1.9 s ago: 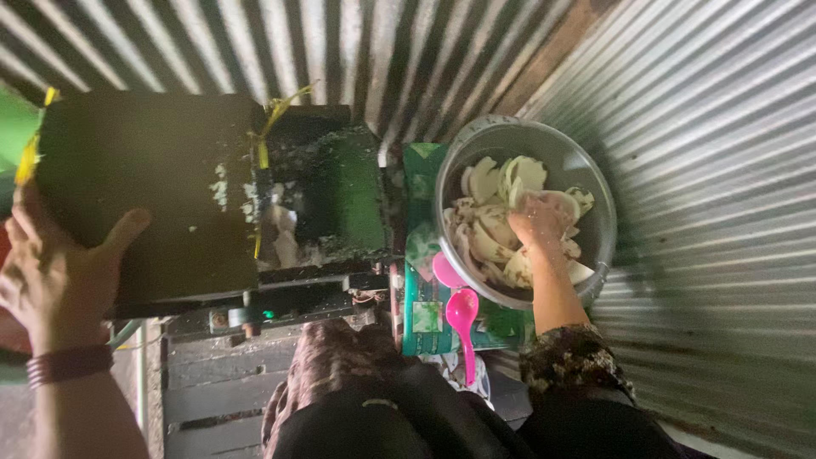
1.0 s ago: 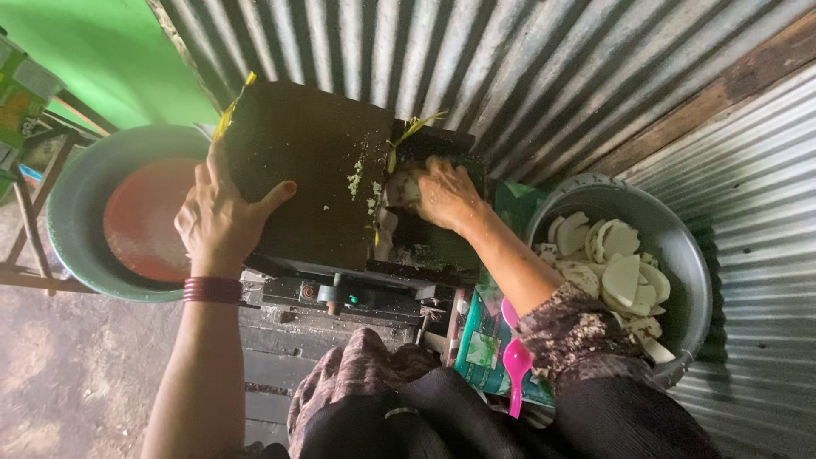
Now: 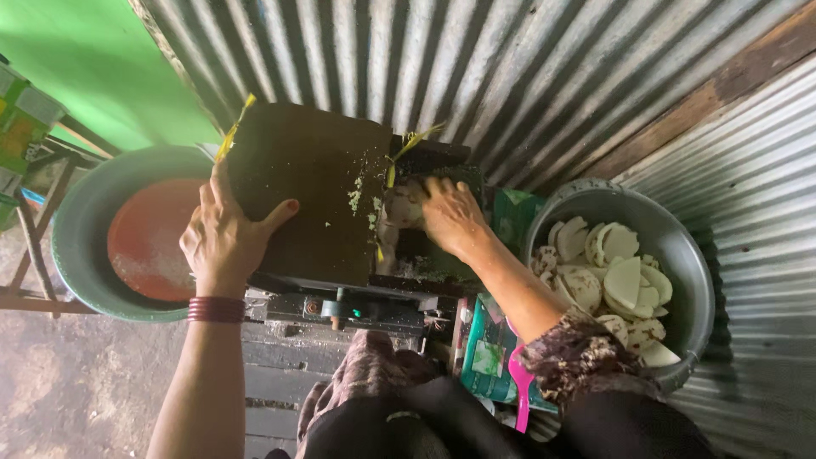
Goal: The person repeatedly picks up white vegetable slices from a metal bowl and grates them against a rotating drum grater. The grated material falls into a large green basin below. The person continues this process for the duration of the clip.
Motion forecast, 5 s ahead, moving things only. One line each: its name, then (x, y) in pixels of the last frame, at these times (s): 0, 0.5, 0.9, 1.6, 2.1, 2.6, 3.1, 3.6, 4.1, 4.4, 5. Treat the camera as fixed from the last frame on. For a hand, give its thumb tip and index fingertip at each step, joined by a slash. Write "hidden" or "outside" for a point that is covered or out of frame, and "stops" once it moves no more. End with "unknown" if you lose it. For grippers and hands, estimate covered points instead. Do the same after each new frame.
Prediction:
white vegetable slice: hidden hidden hidden hidden hidden hidden hidden (595, 285) (434, 197) (404, 199) (412, 210)
left hand: (298, 209)/(216, 157) (301, 208)/(218, 157) (302, 208)/(219, 155) (301, 207)/(219, 156) (304, 206)/(222, 152) (305, 207)/(223, 154) (299, 210)/(227, 161) (309, 203)/(232, 153) stops
right hand: (435, 215)/(423, 197) (428, 215)/(429, 213) (422, 218)/(420, 211) (428, 221)/(427, 217) (413, 227)/(413, 223) (403, 233)/(404, 228) (523, 238)/(523, 229) (581, 278)/(586, 274) (461, 206)/(453, 185) (424, 206)/(412, 177) (431, 225)/(412, 183)

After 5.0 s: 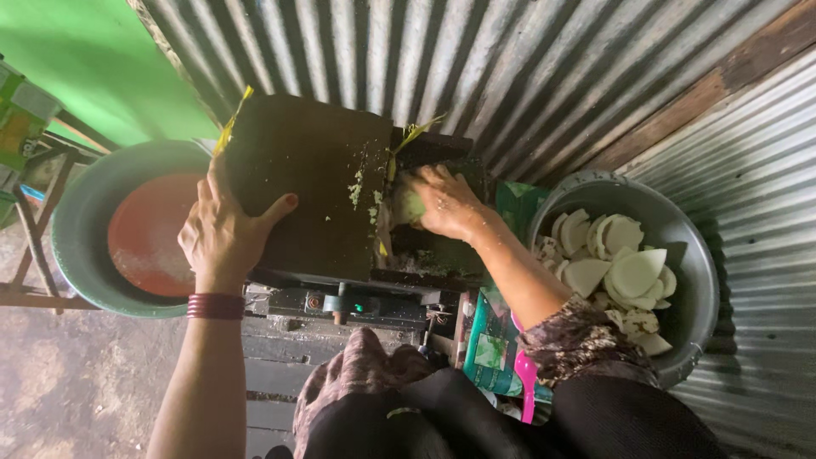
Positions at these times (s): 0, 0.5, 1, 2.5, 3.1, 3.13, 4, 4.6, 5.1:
white vegetable slice: (407, 203) (397, 212) (396, 214) (390, 224) (396, 220) (395, 220) (400, 207) hidden hidden
right hand: (426, 218)/(406, 175) (411, 234)/(404, 197) (412, 229)/(410, 207) (402, 230)/(408, 214) (419, 219)/(416, 217) (419, 219)/(416, 216) (408, 214)/(413, 206) (404, 219)/(409, 213) (585, 262)/(584, 248)

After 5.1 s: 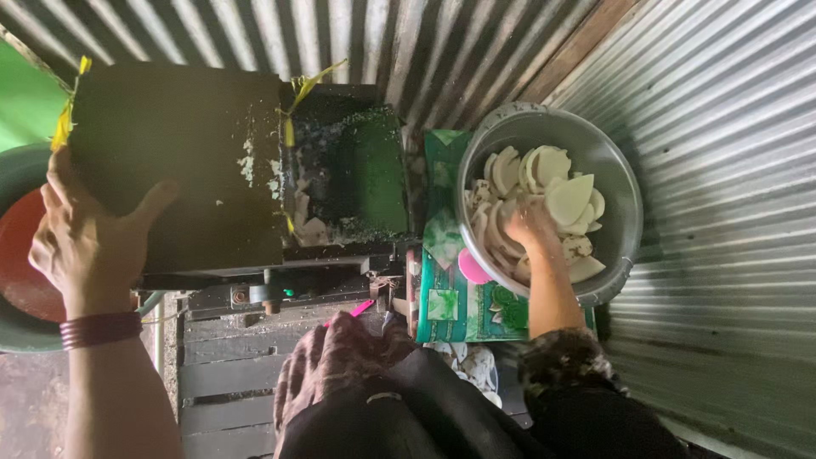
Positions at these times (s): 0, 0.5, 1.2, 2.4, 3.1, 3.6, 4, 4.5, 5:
white vegetable slice: (513, 219) (448, 172) (317, 183) (319, 199) (321, 201) (320, 204) hidden hidden hidden
right hand: (519, 210)/(516, 196) (489, 172)/(471, 142) (340, 194)/(340, 176) (335, 215)/(339, 195) (342, 207)/(340, 193) (327, 213)/(329, 200) (315, 212)/(310, 190) (326, 215)/(324, 209) (320, 215)/(316, 209)

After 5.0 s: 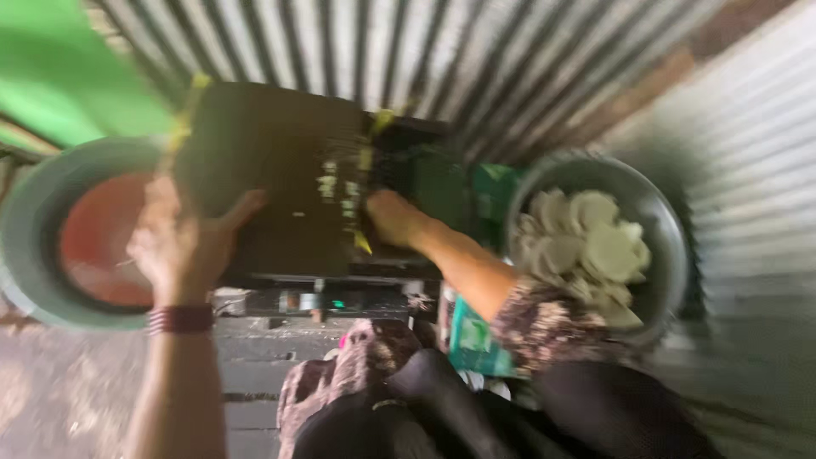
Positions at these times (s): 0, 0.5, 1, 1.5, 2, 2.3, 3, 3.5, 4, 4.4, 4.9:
white vegetable slice: hidden (607, 232) (559, 223) (368, 203) (360, 208) (356, 207) (365, 216) (362, 218) (363, 217) (365, 221) hidden
left hand: (262, 199)/(167, 146) (248, 195)/(153, 153) (251, 200)/(158, 150) (247, 202)/(149, 151) (248, 201)/(149, 152) (247, 203)/(152, 153) (251, 202)/(149, 153) (250, 201)/(149, 155) (251, 203)/(152, 155) stops
right hand: (369, 225)/(365, 219) (570, 242)/(600, 213) (561, 231)/(563, 210) (385, 212)/(371, 171) (385, 225)/(383, 206) (375, 225)/(375, 209) (387, 225)/(389, 215) (378, 227)/(379, 220) (390, 222)/(389, 223) (380, 230)/(377, 226) (363, 225)/(370, 224)

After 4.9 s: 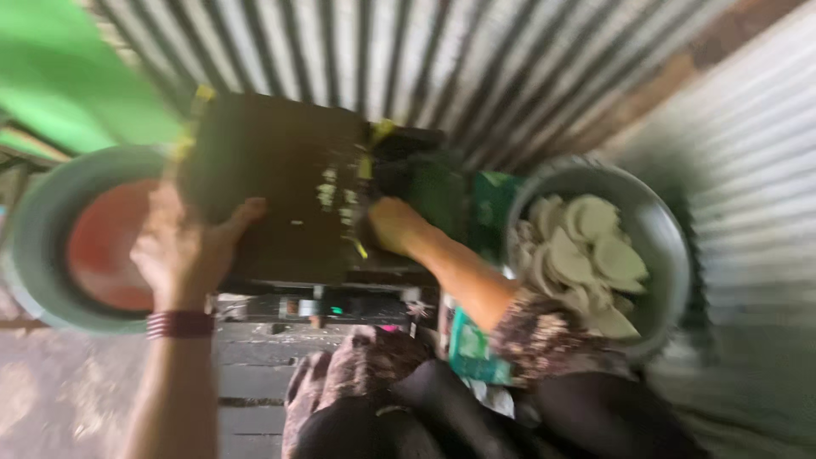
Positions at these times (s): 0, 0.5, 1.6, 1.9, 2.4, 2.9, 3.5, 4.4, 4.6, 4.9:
white vegetable slice: hidden (547, 265) (383, 215) (372, 220) (374, 223) (371, 227) (369, 228) (372, 231) (382, 228) (379, 228)
right hand: (370, 232)/(376, 231) (542, 269)/(554, 251) (387, 200)/(388, 180) (374, 208)/(380, 185) (382, 229)/(380, 192) (389, 236)/(376, 197) (369, 246)/(375, 202) (376, 239)/(379, 215) (415, 235)/(406, 227) (402, 232)/(397, 223)

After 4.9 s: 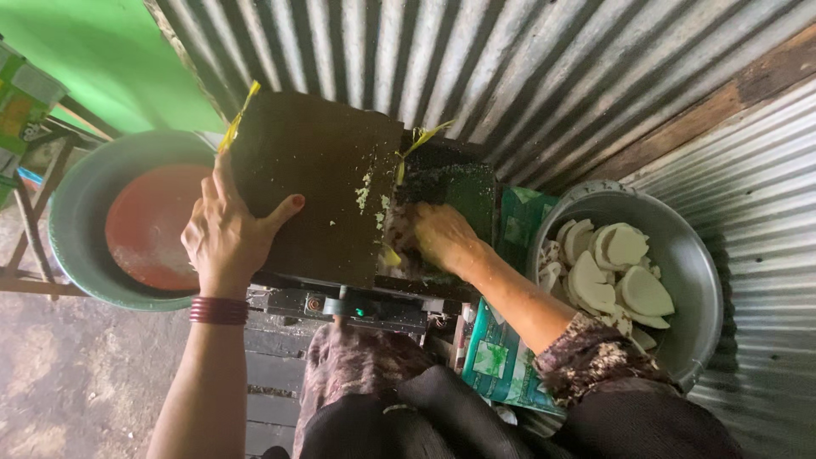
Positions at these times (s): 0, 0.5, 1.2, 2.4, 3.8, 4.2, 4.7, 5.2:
white vegetable slice: hidden hidden hidden hidden (554, 227) (413, 211) stops
right hand: (426, 237)/(421, 227) (405, 243)/(408, 236) (427, 236)/(428, 239) (410, 235)/(414, 236) (600, 230)/(587, 199) (435, 225)/(420, 190) (415, 228)/(415, 201) (438, 227)/(431, 216)

